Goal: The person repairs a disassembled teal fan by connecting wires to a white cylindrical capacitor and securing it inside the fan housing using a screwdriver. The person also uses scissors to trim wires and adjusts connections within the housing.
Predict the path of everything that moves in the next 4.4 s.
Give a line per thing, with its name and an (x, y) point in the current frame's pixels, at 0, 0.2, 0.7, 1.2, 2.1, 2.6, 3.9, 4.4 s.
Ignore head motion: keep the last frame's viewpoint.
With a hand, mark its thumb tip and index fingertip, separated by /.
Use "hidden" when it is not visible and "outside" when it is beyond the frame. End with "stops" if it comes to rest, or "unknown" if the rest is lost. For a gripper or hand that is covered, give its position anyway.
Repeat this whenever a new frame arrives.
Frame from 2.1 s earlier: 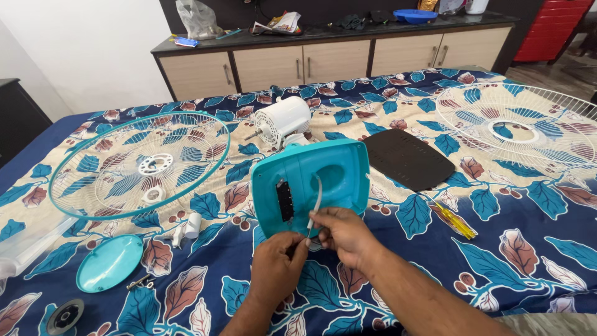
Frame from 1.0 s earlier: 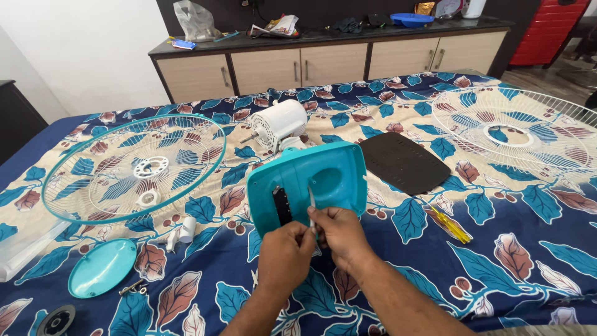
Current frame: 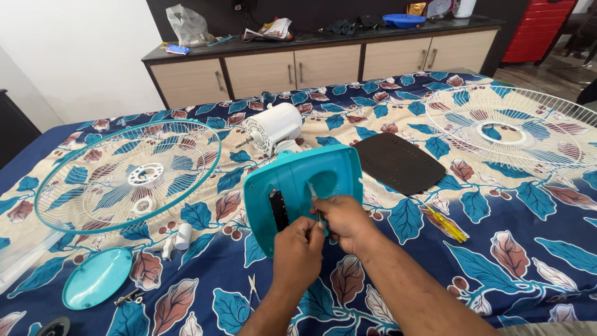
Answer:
sleeved bundle of coloured wires: (316, 205) (321, 211) (317, 212) (311, 215) (316, 219) (318, 217) (309, 212) (309, 212)
left hand: (321, 222)/(320, 236) (327, 227)/(323, 238) (322, 228)/(318, 240) (314, 257)/(310, 255) (301, 251)/(309, 260) (303, 247)/(304, 257) (75, 300)/(73, 304) (78, 305)/(73, 303)
right hand: (314, 197)/(314, 213) (315, 191)/(313, 204) (310, 187)/(310, 200) (309, 235)/(307, 243) (325, 234)/(316, 239) (323, 241)/(319, 237) (233, 324)/(235, 305) (122, 289)/(123, 281)

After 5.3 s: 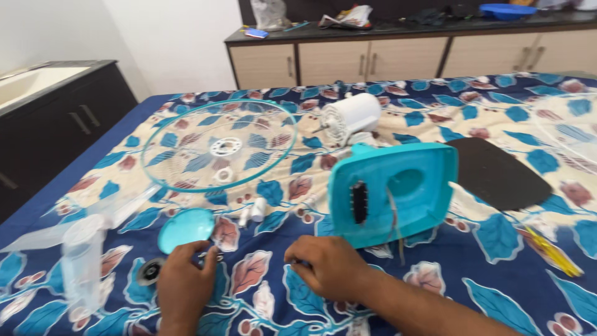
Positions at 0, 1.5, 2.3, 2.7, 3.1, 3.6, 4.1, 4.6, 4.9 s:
white cylindrical capacitor: (258, 209) (343, 222) (343, 277) (342, 286) (341, 290) (339, 295) (337, 301) (356, 290) (350, 290)
sleeved bundle of coloured wires: (395, 217) (398, 216) (403, 217) (410, 216) (410, 218) (410, 218) (410, 213) (404, 215) (400, 213)
left hand: (215, 246)/(205, 242) (375, 233)/(362, 220) (368, 292)/(374, 268) (389, 287)/(380, 261) (379, 248)/(380, 238) (383, 248)/(375, 247) (386, 241)/(382, 242) (391, 248)/(393, 247) (387, 238)/(394, 247)
right hand: (293, 269)/(292, 262) (426, 221)/(409, 221) (400, 243)/(400, 241) (399, 267)/(396, 256) (428, 221)/(432, 226) (425, 223)/(426, 213) (399, 254)/(401, 241) (427, 212)/(420, 213) (411, 229)/(404, 228)

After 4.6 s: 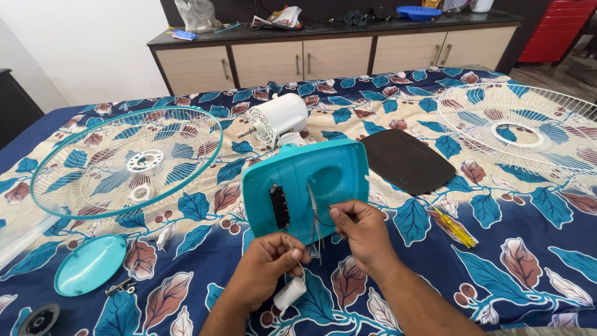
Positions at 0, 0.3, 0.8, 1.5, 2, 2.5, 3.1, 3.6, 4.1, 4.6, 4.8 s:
white cylindrical capacitor: (289, 293) (284, 295) (286, 302) (278, 302) (281, 303) stops
right hand: (332, 209)/(328, 210) (319, 227)/(314, 228) (309, 242)/(307, 237) (308, 242)/(307, 241) (310, 239)/(307, 231) (305, 235)/(310, 234) (319, 220)/(313, 237) (305, 241)/(309, 240) (325, 223)/(323, 234) (302, 238)/(310, 241) (304, 236)/(320, 245)

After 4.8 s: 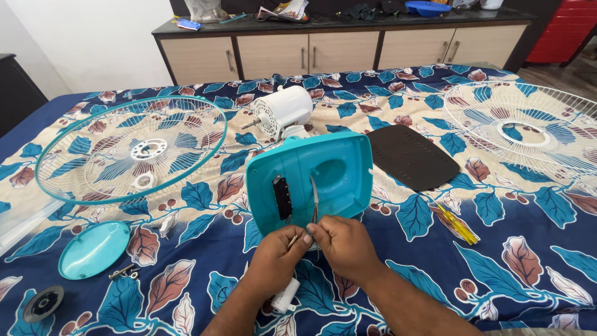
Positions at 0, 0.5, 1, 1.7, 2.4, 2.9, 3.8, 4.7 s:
white cylindrical capacitor: (285, 296) (230, 269) hidden hidden (203, 334) (268, 306) (284, 304) hidden
small metal scissors: hidden hidden (212, 291) (252, 284) (292, 276) (334, 244) (338, 230) (336, 254)
left hand: (309, 238)/(309, 249) (214, 219)/(238, 229) (32, 288)/(54, 298) (192, 282)/(197, 263) (273, 283)/(266, 275) (314, 246)/(312, 256) (318, 249)/(322, 251) (321, 244)/(320, 251)
right hand: (309, 228)/(325, 238) (320, 222)/(330, 234) (221, 304)/(209, 278) (224, 325)/(214, 304) (309, 283)/(299, 267) (342, 249)/(343, 244) (341, 257)/(338, 234) (338, 272)/(331, 252)

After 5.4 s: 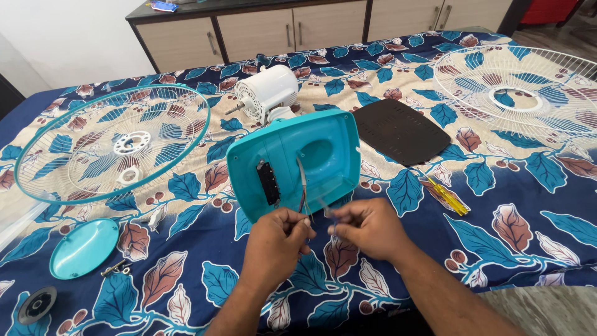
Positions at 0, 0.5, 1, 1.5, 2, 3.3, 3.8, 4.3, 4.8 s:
white cylindrical capacitor: hidden (269, 285) (280, 293) (281, 313) (275, 304) (273, 291) (277, 288) (269, 273) (269, 282)
small metal scissors: (328, 212) (391, 206) stops
left hand: (308, 220)/(308, 226) (288, 221)/(291, 222) (310, 239)/(314, 238) (314, 244)/(312, 246) (316, 247)/(318, 255) (282, 229)/(287, 230) (288, 225)/(294, 229) (255, 215)/(262, 211) (262, 216)/(269, 212)
right hand: (332, 231)/(330, 217) (409, 214)/(393, 208) (313, 233)/(306, 225) (316, 231)/(321, 239) (325, 245)/(323, 240) (329, 205)/(322, 201) (325, 209)/(318, 208) (301, 229)/(287, 209) (308, 238)/(297, 228)

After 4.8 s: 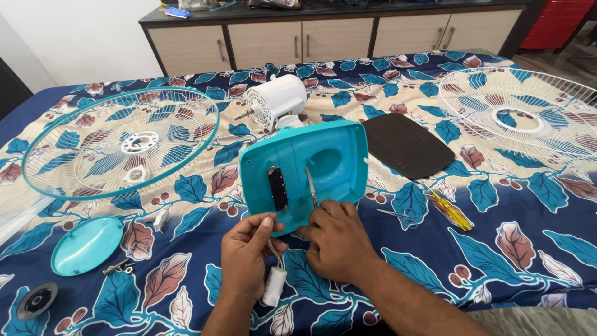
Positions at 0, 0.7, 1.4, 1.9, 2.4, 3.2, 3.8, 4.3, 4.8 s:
white cylindrical capacitor: (273, 287) (288, 283) (300, 265) (298, 267) stops
left hand: (268, 220)/(276, 217) (299, 221)/(303, 215) (311, 217)/(314, 212) (312, 219)/(316, 215) (312, 219)/(315, 218) (310, 217)/(314, 226) stops
right hand: (313, 245)/(302, 234) (318, 220)/(315, 214) (320, 220)/(317, 215) (321, 221)/(319, 221) (320, 221)/(321, 224) (317, 220)/(322, 215) (320, 217)/(317, 216) (321, 219)/(321, 203) (317, 220)/(318, 211)

